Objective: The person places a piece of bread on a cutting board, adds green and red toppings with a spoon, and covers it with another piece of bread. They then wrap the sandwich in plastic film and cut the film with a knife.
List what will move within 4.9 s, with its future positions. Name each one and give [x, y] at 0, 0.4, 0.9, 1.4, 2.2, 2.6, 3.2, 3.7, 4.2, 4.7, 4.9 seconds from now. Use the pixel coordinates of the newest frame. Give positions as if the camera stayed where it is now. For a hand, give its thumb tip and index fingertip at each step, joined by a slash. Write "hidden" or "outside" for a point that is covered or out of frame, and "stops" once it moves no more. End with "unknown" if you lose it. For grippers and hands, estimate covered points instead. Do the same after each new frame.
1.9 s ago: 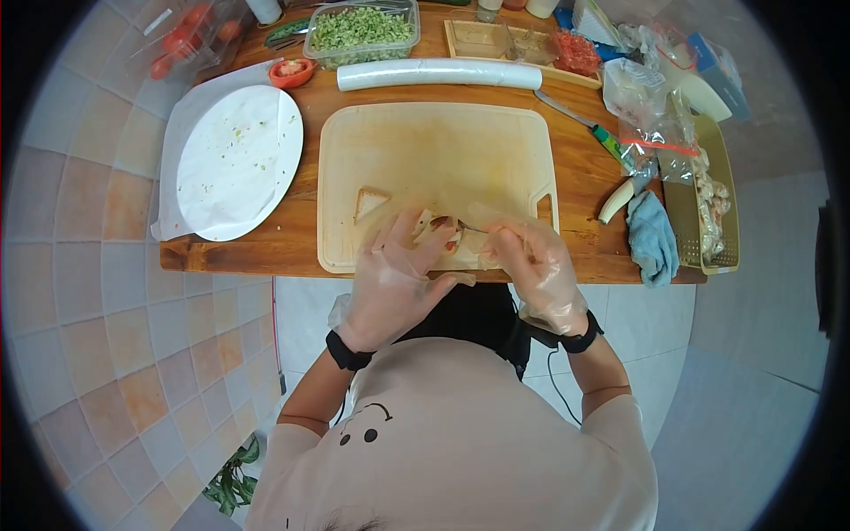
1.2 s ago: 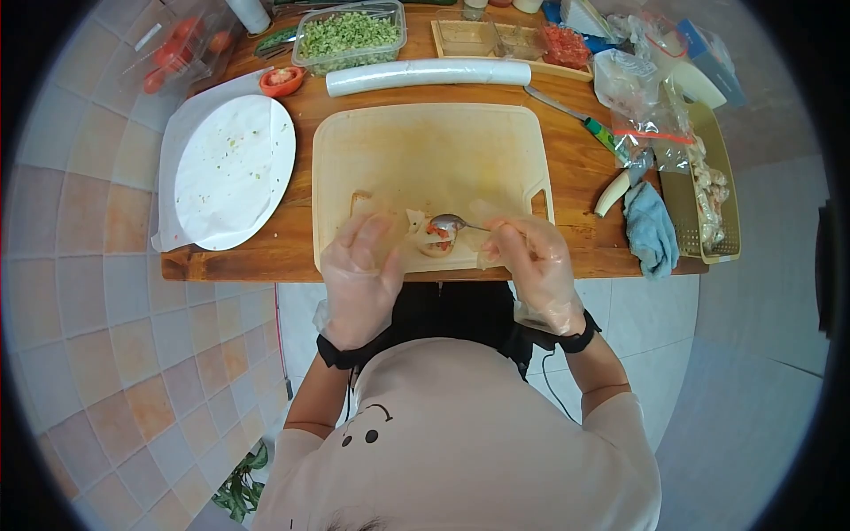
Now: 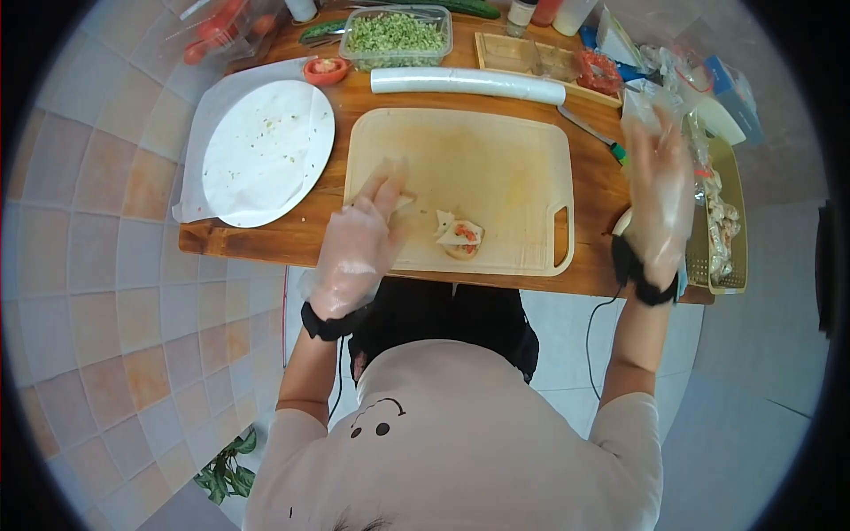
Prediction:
triangular bread slice: [400, 200] [438, 219] [468, 234] [450, 232] [456, 234] [452, 250] [463, 235] stops
left hand: [394, 227]/[392, 183] [425, 225]/[430, 190] [454, 247]/[471, 215] [410, 255]/[414, 192] [439, 283]/[435, 212] [451, 277]/[451, 214] [389, 259]/[379, 211] [368, 251]/[373, 237] [337, 232]/[348, 224] [355, 236]/[365, 219] [356, 233]/[367, 216]
right hand: [628, 124]/[650, 114] [551, 238]/[554, 221] [506, 251]/[512, 225] [461, 281]/[459, 231] [463, 283]/[469, 227] [461, 287]/[464, 231] [672, 196]/[677, 194] [636, 174]/[636, 152] [609, 202]/[602, 215] [623, 234]/[628, 232] [631, 218]/[640, 206]

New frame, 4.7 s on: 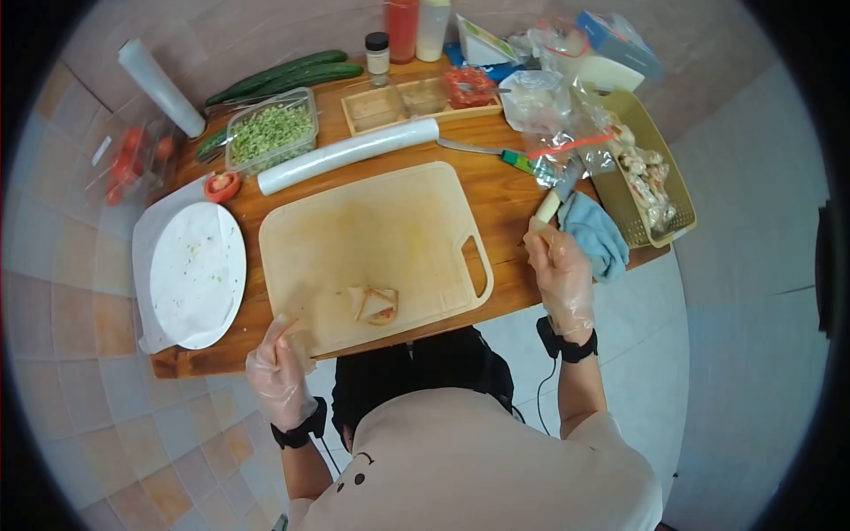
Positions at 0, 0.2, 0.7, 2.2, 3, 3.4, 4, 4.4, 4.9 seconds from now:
roll of plastic film: [348, 151] [348, 151] [344, 154] [336, 259] [363, 259] [370, 267] [349, 249] [361, 257] [292, 219]
left hand: [280, 338]/[286, 319] [281, 335]/[287, 316] [275, 349]/[276, 334] [318, 355]/[289, 321] [307, 341]/[289, 300] [309, 335]/[298, 296] [291, 334]/[272, 294] [320, 337]/[280, 289] [284, 331]/[238, 293]
right hand: [531, 241]/[535, 236] [529, 224]/[534, 210] [417, 139]/[414, 133] [385, 278]/[394, 243] [394, 220]/[407, 194] [391, 224]/[396, 213] [385, 226]/[398, 188] [372, 237]/[378, 227] [368, 248]/[375, 232]

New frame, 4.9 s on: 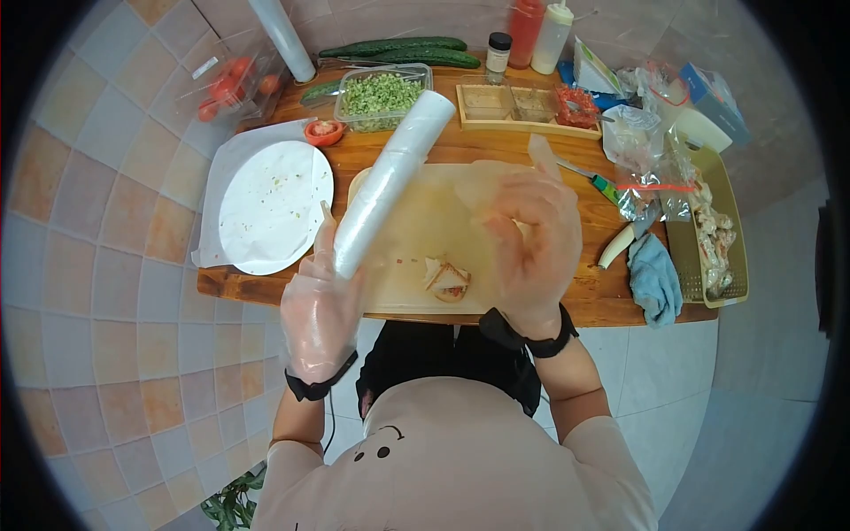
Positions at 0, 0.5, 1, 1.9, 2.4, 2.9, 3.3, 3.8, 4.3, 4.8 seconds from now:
roll of plastic film: [390, 179] [410, 216] [427, 228] [423, 200] [444, 213] [435, 210] [432, 210] [437, 224] [439, 240] [426, 240]
left hand: [359, 277]/[326, 227] [400, 320]/[391, 291] [395, 340]/[401, 298] [404, 313]/[377, 255] [393, 320]/[375, 271] [373, 307]/[356, 264] [360, 298]/[341, 259] [356, 300]/[280, 235] [357, 302]/[333, 255] [377, 321]/[349, 281]
right hand: [479, 214]/[495, 200] [454, 205]/[474, 170] [470, 224]/[482, 208] [479, 216]/[493, 193] [488, 198]/[493, 188] [479, 208]/[488, 192] [490, 210]/[501, 193] [554, 167]/[552, 139] [566, 193]/[570, 148] [436, 271]/[443, 233]

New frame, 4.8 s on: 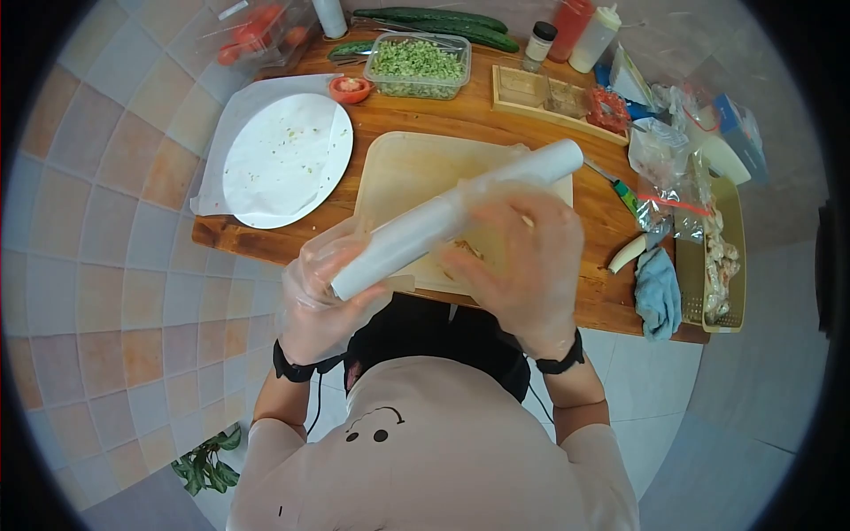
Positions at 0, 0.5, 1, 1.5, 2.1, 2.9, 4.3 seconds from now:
roll of plastic film: [454, 212] [447, 195] [437, 199] [440, 194] [442, 187] [447, 193] [434, 171]
left hand: [387, 291]/[367, 244] [384, 281]/[375, 252] [388, 281]/[390, 257] [386, 281]/[399, 270] [395, 281]/[415, 283] [394, 300]/[404, 214] [454, 280]/[446, 219]
right hand: [462, 246]/[479, 207] [485, 209]/[494, 194] [455, 216]/[469, 187] [469, 200]/[482, 174] [462, 207]/[474, 182] [471, 214]/[479, 195] [451, 229]/[463, 196]

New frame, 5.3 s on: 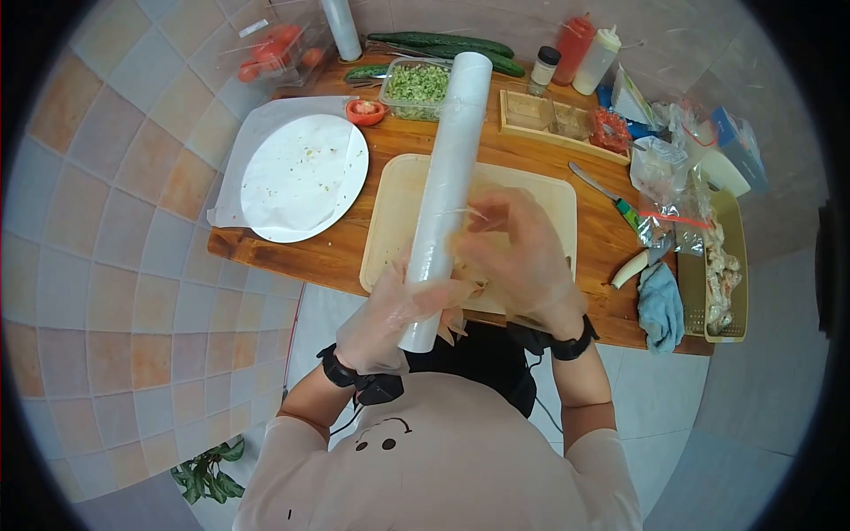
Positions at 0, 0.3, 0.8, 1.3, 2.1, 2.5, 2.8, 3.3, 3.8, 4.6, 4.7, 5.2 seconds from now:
roll of plastic film: [445, 199] [446, 198] [447, 198] [448, 207] [454, 200] [447, 209] [452, 208] [458, 207] [446, 209] [439, 210] [439, 209] [474, 220]
left hand: [457, 291]/[459, 253] [463, 294]/[458, 244] [460, 291]/[466, 263] [436, 303]/[459, 269] [476, 287]/[458, 225] [460, 299]/[456, 254] [458, 301]/[458, 270] [471, 296]/[463, 239] [427, 306]/[456, 269] [417, 299]/[459, 252] [423, 306]/[455, 247] [403, 290]/[468, 298]
right hand: [464, 231]/[473, 213] [468, 237]/[471, 221] [482, 212]/[492, 196] [469, 232]/[469, 227] [476, 215]/[481, 204] [474, 230]/[480, 214] [468, 243]/[472, 232] [486, 223]/[493, 208] [464, 242]/[465, 230] [494, 213]/[500, 204] [503, 209]/[503, 201] [464, 248]/[443, 209]

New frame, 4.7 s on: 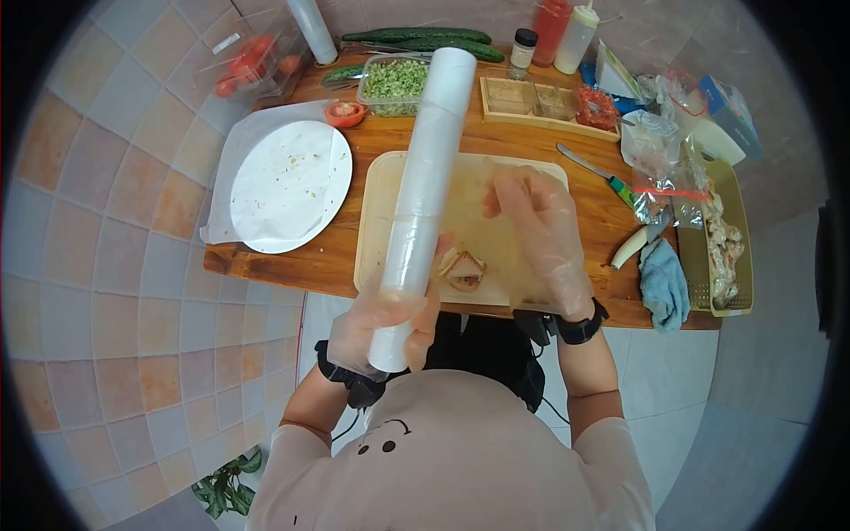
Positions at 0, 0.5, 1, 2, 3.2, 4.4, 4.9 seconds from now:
roll of plastic film: [420, 206] [455, 214] [437, 197] [408, 218] [416, 224] [435, 231] [403, 227]
left hand: [410, 308]/[443, 242] [389, 293]/[459, 295] [419, 296]/[442, 273] [348, 263]/[432, 274] [354, 263]/[394, 314] [413, 315]/[439, 318] [368, 298]/[414, 311]
right hand: [487, 199]/[487, 191] [445, 246]/[424, 206] [486, 207]/[478, 173] [459, 245]/[461, 225] [441, 258]/[445, 238] [529, 184]/[538, 174] [521, 204]/[518, 199]

